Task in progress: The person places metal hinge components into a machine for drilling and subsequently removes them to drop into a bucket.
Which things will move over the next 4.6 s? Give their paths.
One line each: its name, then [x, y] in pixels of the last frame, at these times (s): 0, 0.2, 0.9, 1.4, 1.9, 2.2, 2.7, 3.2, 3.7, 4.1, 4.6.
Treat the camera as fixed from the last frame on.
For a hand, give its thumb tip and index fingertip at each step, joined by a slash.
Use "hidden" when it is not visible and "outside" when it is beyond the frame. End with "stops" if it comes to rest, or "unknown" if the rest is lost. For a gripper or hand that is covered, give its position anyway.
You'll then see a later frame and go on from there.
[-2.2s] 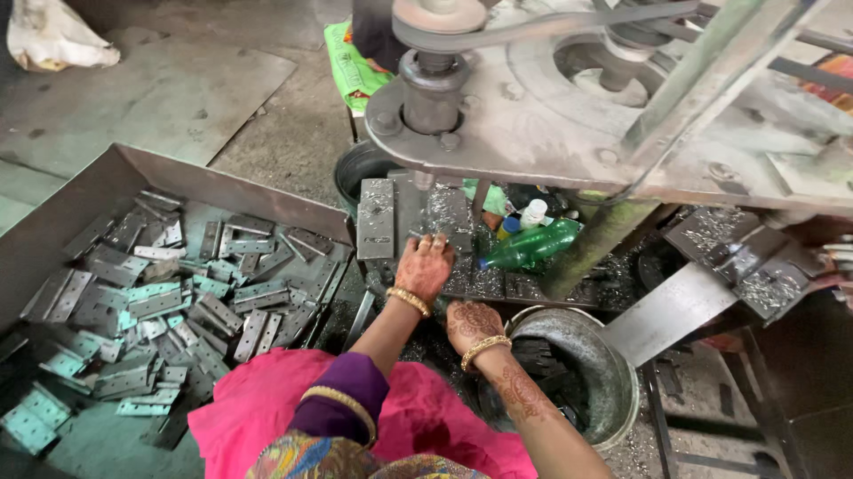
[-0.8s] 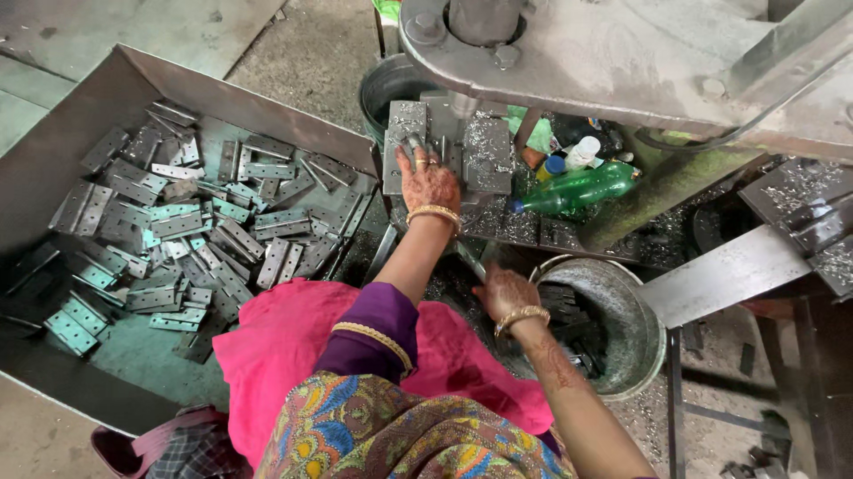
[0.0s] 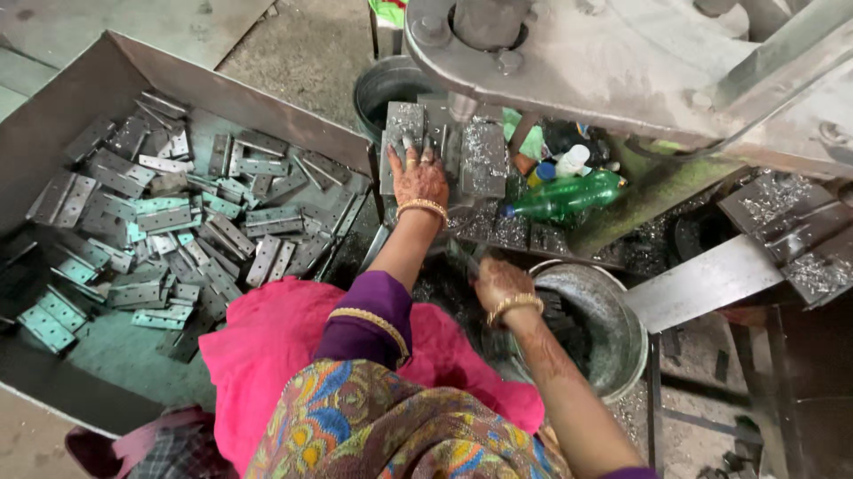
metal lever handle: [465, 261] [467, 283] [465, 273] [474, 267] [474, 267] [474, 267] [474, 267] [440, 264] [460, 244] [477, 254] [492, 264]
steel hinge: [441, 144] [444, 146] [430, 119] [452, 134] stops
bunch of steel hinges: hidden hidden hidden [289, 158] [314, 171] [329, 179] [328, 207] [327, 241] [360, 215] [358, 210] [365, 220]
left hand: [436, 175]/[433, 160] [431, 179]/[428, 170] [440, 160]/[433, 146] [305, 156]/[311, 155] [318, 232]/[329, 211] [323, 201]/[320, 192] [317, 181]/[315, 166] [321, 223]/[314, 208] [366, 219]/[351, 201] [364, 214]/[353, 198] [364, 213]/[355, 199]
right hand: [475, 292]/[488, 289] [475, 299]/[486, 295] [473, 294]/[484, 285] [489, 256]/[500, 233] [465, 268]/[471, 260] [556, 234]/[548, 224] outside/[824, 312] [462, 262]/[467, 268] [483, 257]/[483, 261] [498, 267]/[500, 270] [490, 261]/[485, 250]

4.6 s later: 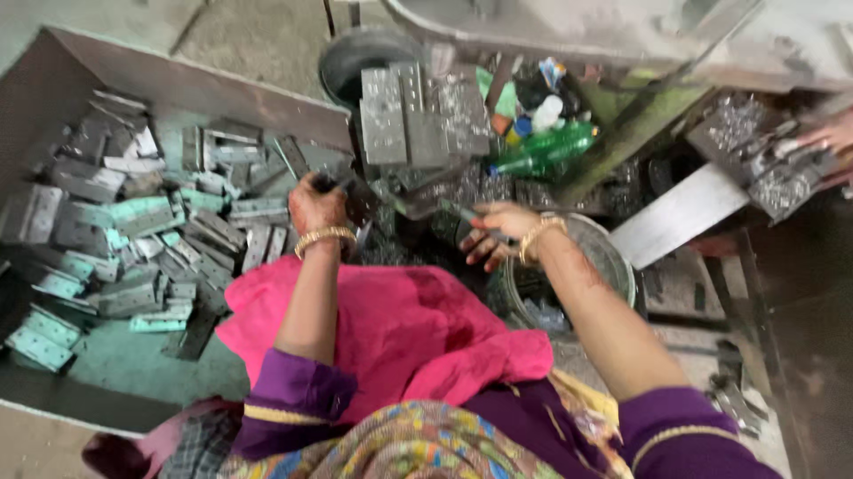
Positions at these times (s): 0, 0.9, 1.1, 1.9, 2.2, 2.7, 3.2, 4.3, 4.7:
metal lever handle: [476, 221] [461, 176] [470, 211] [452, 212] [457, 236] [461, 225] [457, 215] [469, 219] [460, 223]
bunch of steel hinges: [341, 193] [370, 176] [416, 152] hidden hidden hidden hidden hidden hidden
steel hinge: hidden hidden hidden [412, 107] [415, 106] [417, 99] [413, 80] hidden hidden
steel hinge: hidden hidden hidden hidden hidden hidden hidden [418, 133] [418, 114]
left hand: [339, 185]/[327, 172] [374, 188]/[364, 159] [410, 177]/[419, 156] [419, 146]/[410, 138] [421, 151]/[413, 143] [421, 136]/[412, 135] [419, 121]/[413, 108] [423, 173]/[417, 169] [427, 147]/[418, 149]
right hand: [475, 217]/[467, 208] [497, 159]/[487, 159] [497, 218]/[483, 209] [466, 236]/[475, 221] [469, 261]/[482, 254] [469, 247]/[482, 237] [469, 238]/[481, 227] [466, 246]/[482, 232] [470, 246]/[481, 228]

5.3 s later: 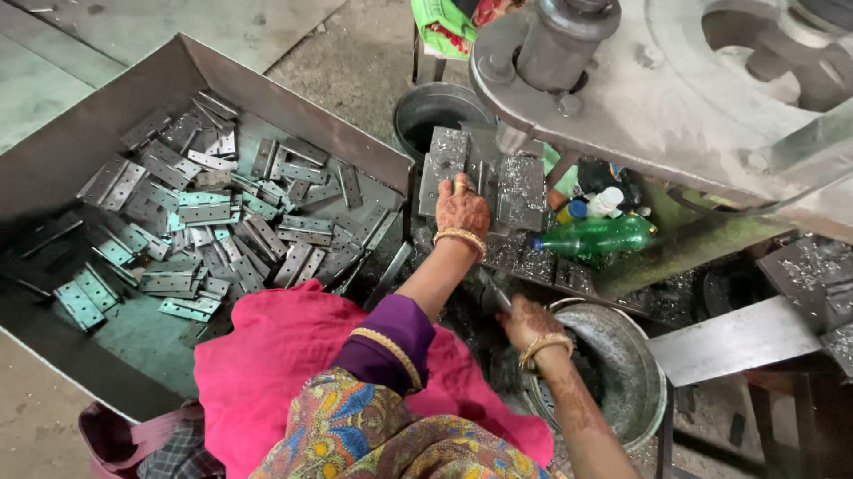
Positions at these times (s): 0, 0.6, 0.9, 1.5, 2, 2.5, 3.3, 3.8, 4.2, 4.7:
metal lever handle: [496, 293] [484, 307] [488, 288] [490, 284] [492, 280] [496, 285] [505, 294] [500, 292] [496, 290] [484, 303]
steel hinge: [478, 178] [472, 156] [469, 153] [484, 148] stops
bunch of steel hinges: hidden hidden hidden [352, 188] [355, 192] [366, 212] [454, 242] [508, 259] [470, 197] [469, 169]
left hand: [478, 208]/[472, 207] [473, 189]/[466, 181] [475, 196]/[467, 183] [358, 205]/[348, 197] [360, 202]/[357, 199] [361, 211]/[360, 205] [443, 242]/[448, 227] [483, 249]/[479, 231] [479, 217]/[473, 211] [472, 200]/[465, 188]
right hand: [497, 310]/[512, 306] [488, 327]/[503, 317] [494, 318]/[511, 313] [506, 285]/[518, 269] [502, 293]/[508, 287] [499, 294]/[506, 291] [498, 299]/[513, 267] [513, 289]/[510, 264] [490, 303]/[505, 288] [487, 325]/[501, 320]

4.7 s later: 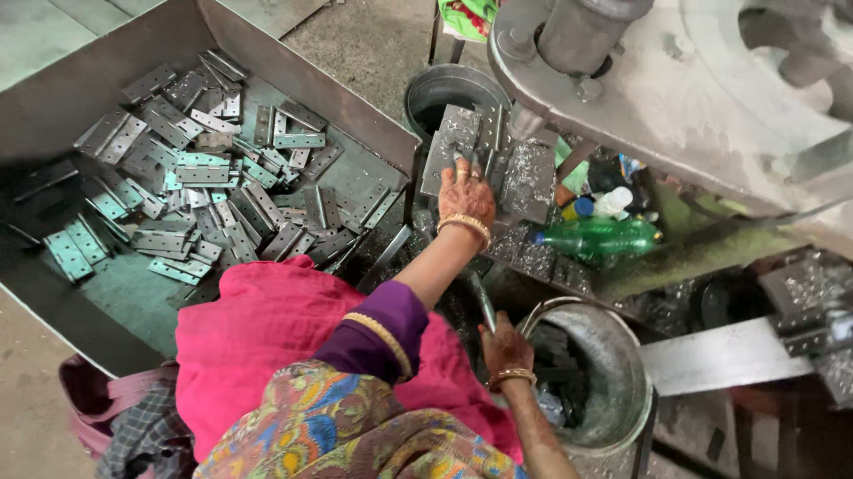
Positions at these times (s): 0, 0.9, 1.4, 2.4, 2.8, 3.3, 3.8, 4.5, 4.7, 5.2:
metal lever handle: [482, 301] [485, 299] [487, 296] [500, 285] [501, 287] [495, 286] [497, 285] [494, 287] [495, 287] [501, 310]
bunch of steel hinges: [485, 164] [493, 150] [499, 136] hidden hidden hidden hidden hidden hidden hidden
steel hinge: hidden hidden hidden [509, 202] [490, 194] [493, 166] [497, 168] [498, 145] stops
left hand: [484, 195]/[479, 182] [486, 181]/[484, 163] [490, 172]/[487, 154] [500, 235]/[491, 225] [493, 220]/[482, 211] [495, 196]/[489, 181] [491, 206]/[486, 188] [495, 178]/[492, 163] [492, 187]/[488, 174] [457, 186]/[454, 160]
right hand: [483, 323]/[498, 320] [488, 321]/[502, 315] [485, 320]/[500, 317] [501, 292]/[508, 290] [501, 298]/[512, 293] [498, 313]/[515, 305] [500, 314]/[514, 307] [501, 313]/[513, 302] [502, 318]/[515, 304] [498, 329]/[510, 314]

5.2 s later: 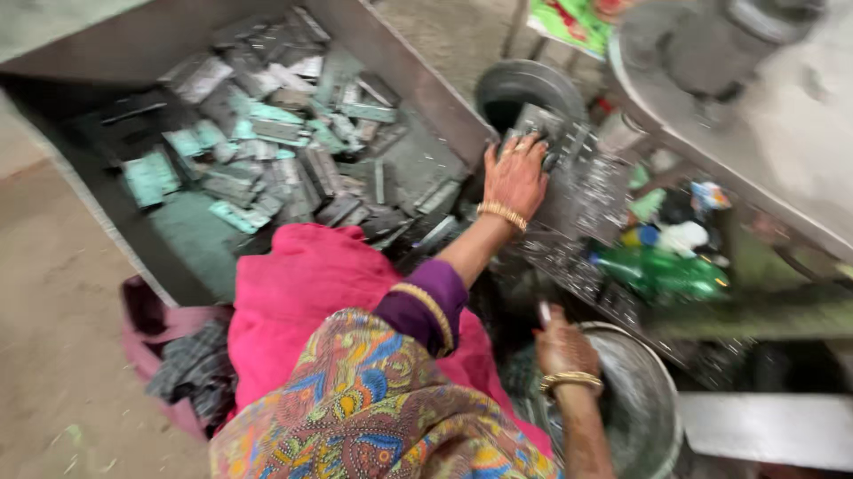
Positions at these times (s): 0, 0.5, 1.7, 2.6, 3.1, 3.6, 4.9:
metal lever handle: [544, 311] [534, 310] [558, 280] [553, 281] [557, 281] [558, 275] [549, 291]
steel hinge: hidden [380, 169] [563, 178] [580, 155] [583, 151] [585, 157] hidden
left hand: [528, 174]/[531, 146] [384, 173]/[383, 168] [560, 210]/[548, 203] [565, 189]/[556, 181] [572, 179]/[567, 169] [563, 189]/[559, 182] [558, 187]/[557, 173]
right hand: [537, 330]/[552, 318] [532, 340]/[547, 315] [567, 298]/[568, 302] [554, 314]/[568, 303] [559, 312]/[573, 300] [567, 299]/[575, 298] [549, 321]/[563, 311]

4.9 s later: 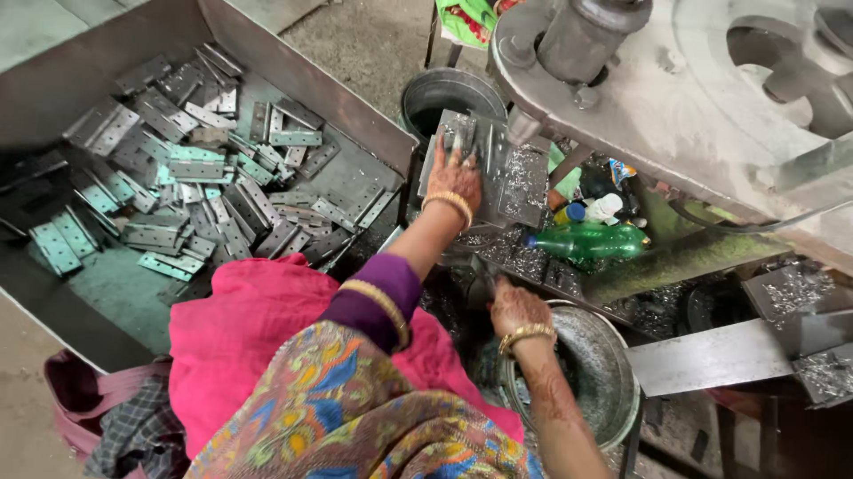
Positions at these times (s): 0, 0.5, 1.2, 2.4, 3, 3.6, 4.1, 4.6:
metal lever handle: [486, 277] [488, 269] [485, 263] [486, 269] [477, 293] [479, 289] [479, 267] [477, 267]
steel hinge: [485, 149] [491, 198] [486, 193] [491, 188] [491, 167] [490, 164] [490, 142] [488, 133]
left hand: [475, 181]/[473, 168] [465, 202]/[445, 176] [460, 220]/[469, 177] [471, 210]/[466, 199] [487, 194]/[479, 178] [479, 192]/[471, 186] [481, 185]/[479, 170] [468, 162]/[464, 146]
right hand: [491, 304]/[503, 293] [494, 285]/[505, 281] [497, 282]/[503, 280] [502, 280]/[504, 279] [481, 320]/[493, 310] [483, 310]/[496, 302] [484, 296]/[499, 287] [486, 291]/[493, 280]

